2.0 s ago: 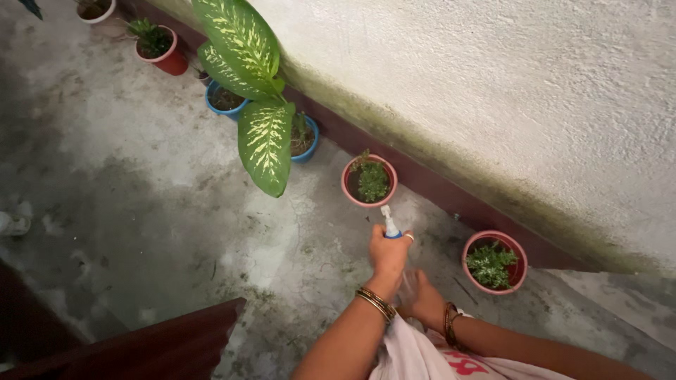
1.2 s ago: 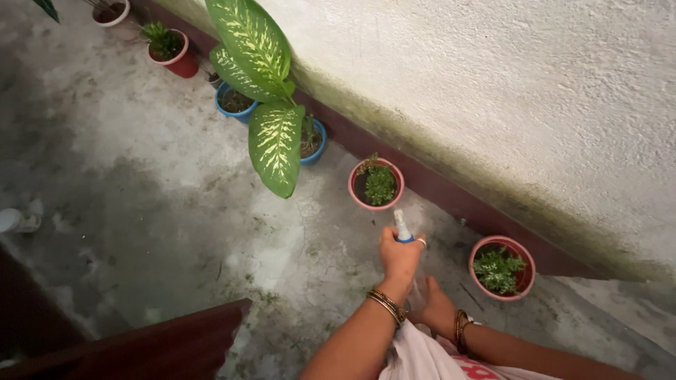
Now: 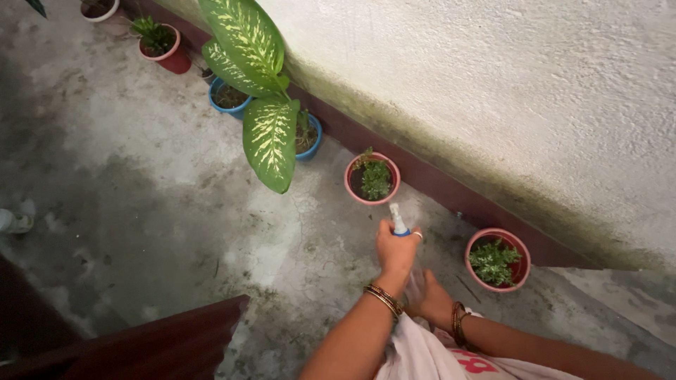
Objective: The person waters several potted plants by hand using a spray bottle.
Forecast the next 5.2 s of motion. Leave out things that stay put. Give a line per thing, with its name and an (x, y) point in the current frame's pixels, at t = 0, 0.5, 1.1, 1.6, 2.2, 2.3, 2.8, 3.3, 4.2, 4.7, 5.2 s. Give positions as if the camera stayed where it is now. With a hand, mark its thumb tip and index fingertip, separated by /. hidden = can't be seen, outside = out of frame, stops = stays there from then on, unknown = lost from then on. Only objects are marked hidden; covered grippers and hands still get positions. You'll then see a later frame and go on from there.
clear spray bottle with white nozzle and blue collar: (407, 262) (407, 267) (409, 265) (413, 255) (436, 245) (438, 244) (424, 228) (334, 226) (238, 146) (203, 108) (154, 120)
left hand: (419, 229)/(400, 232) (419, 234)/(397, 233) (421, 231)/(400, 230) (422, 220)/(403, 221) (445, 212)/(424, 215) (446, 214)/(425, 216) (443, 216)/(410, 205) (354, 230)/(336, 218) (237, 160)/(232, 137) (191, 120)/(191, 110) (141, 136)/(156, 122)
right hand: (405, 308)/(417, 276) (405, 315)/(419, 278) (407, 312)/(420, 273) (407, 300)/(423, 268) (435, 289)/(446, 259) (440, 292)/(444, 253) (429, 276)/(429, 229) (354, 229)/(349, 191) (229, 132)/(242, 121) (201, 93)/(216, 87) (159, 102)/(173, 104)

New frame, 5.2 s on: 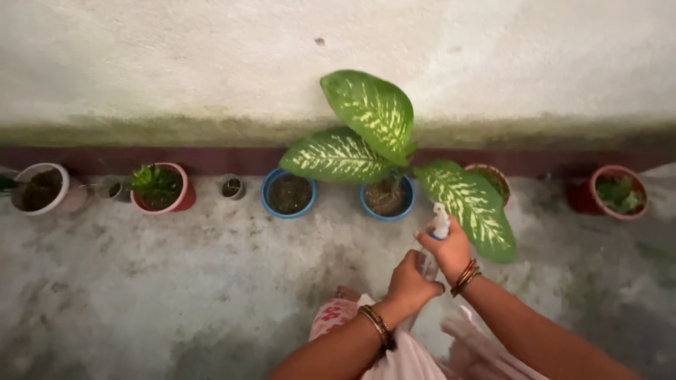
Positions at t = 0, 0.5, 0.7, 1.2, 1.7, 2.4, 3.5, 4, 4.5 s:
clear spray bottle with white nozzle and blue collar: (430, 259) (387, 290) (382, 286) (376, 267) (367, 260) (362, 261) (363, 265) (368, 267) (370, 270)
left hand: (443, 287)/(424, 259) (393, 320)/(384, 299) (391, 314)/(382, 289) (381, 290)/(375, 269) (372, 281)/(367, 262) (369, 282)/(362, 264) (363, 285)/(361, 263) (364, 287)/(365, 266) (366, 289)/(367, 270)
right hand: (418, 235)/(431, 229) (379, 266)/(394, 265) (380, 264)/(389, 265) (374, 251)/(381, 250) (365, 244)/(372, 243) (360, 245)/(368, 243) (361, 248)/(369, 248) (368, 249)/(375, 252) (372, 251)/(379, 255)

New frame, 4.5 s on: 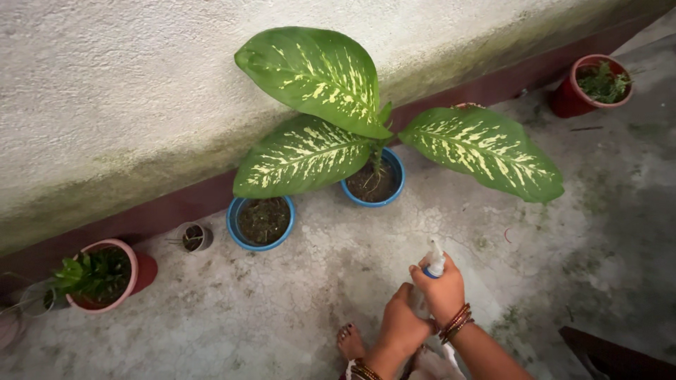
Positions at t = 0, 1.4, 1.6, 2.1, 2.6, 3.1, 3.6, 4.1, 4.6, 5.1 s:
left hand: (439, 321)/(421, 294) (442, 323)/(426, 294) (442, 325)/(427, 298) (440, 326)/(422, 297) (440, 325)/(421, 294) (441, 326)/(426, 301) (441, 322)/(425, 295) (444, 322)/(424, 291) (445, 328)/(425, 289) (450, 332)/(429, 289)

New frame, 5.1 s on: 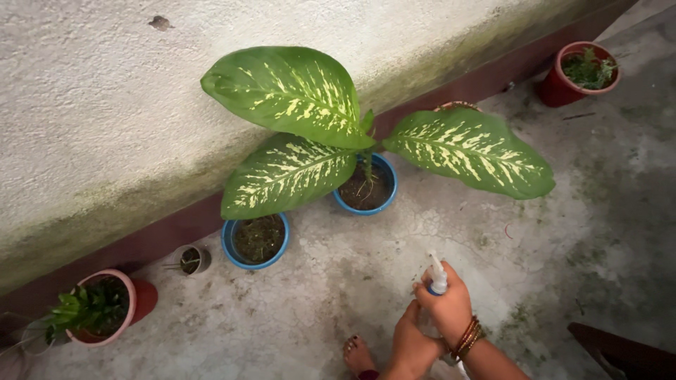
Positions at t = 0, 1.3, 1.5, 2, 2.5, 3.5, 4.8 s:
clear spray bottle with white nozzle and blue collar: (433, 308) (449, 313) (450, 313) (455, 310) (472, 294) (519, 248) (541, 179)
left hand: (455, 338)/(431, 296) (478, 335)/(450, 284) (478, 323)/(454, 285) (468, 300)/(446, 274) (479, 264)/(452, 268) (574, 305)/(520, 257) (596, 205)/(541, 189)
right hand: (416, 286)/(425, 283) (434, 288)/(444, 284) (432, 289)/(441, 280) (438, 293)/(446, 278) (452, 280)/(461, 263) (488, 222)/(496, 215) (507, 162)/(505, 150)

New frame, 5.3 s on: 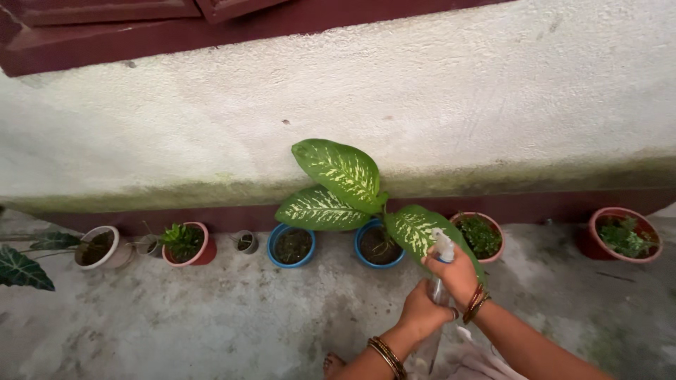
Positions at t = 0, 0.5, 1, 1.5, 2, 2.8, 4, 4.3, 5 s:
clear spray bottle with white nozzle and blue collar: (440, 283) (438, 285) (437, 276) (439, 273) (439, 271) (441, 273) (435, 270) stops
left hand: (456, 313)/(441, 290) (459, 312)/(440, 280) (455, 303)/(433, 275) (453, 304)/(433, 278) (452, 300)/(434, 274) (452, 306)/(436, 274) (454, 301)/(433, 250) (453, 298)/(424, 244) (453, 298)/(428, 249)
right hand: (426, 260)/(430, 252) (424, 266)/(428, 255) (424, 255)/(425, 250) (425, 253)/(428, 249) (425, 250)/(425, 244) (428, 252)/(434, 241) (419, 251)/(425, 240) (414, 247)/(421, 245) (413, 253)/(418, 240)

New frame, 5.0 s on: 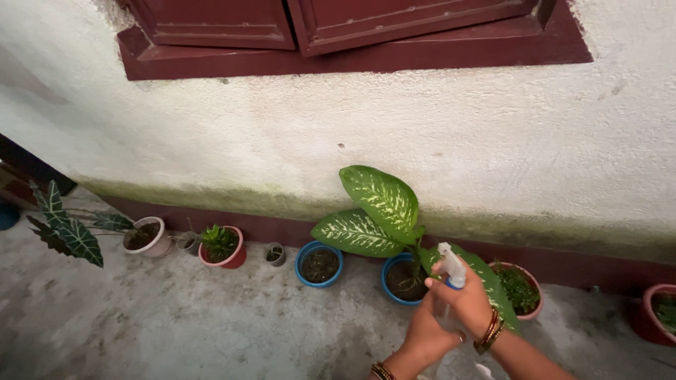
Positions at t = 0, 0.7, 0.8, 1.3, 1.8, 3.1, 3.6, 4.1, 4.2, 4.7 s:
clear spray bottle with white nozzle and blue collar: (448, 304) (450, 307) (450, 308) (452, 315) (455, 319) (463, 330) (424, 324) (351, 323) (341, 321) (320, 316)
left hand: (467, 337)/(448, 284) (475, 340)/(455, 286) (479, 338)/(457, 285) (472, 350)/(455, 305) (472, 358)/(461, 313) (477, 372)/(468, 340) (432, 358)/(430, 312) (347, 356)/(362, 320) (334, 351)/(352, 317) (315, 346)/(334, 310)
right hand: (431, 284)/(438, 272) (434, 284)/(441, 276) (434, 284)/(439, 282) (436, 289)/(443, 289) (437, 292)/(445, 289) (453, 303)/(458, 304) (412, 299)/(418, 300) (346, 301)/(354, 301) (340, 299)/(347, 301) (317, 295)/(327, 295)

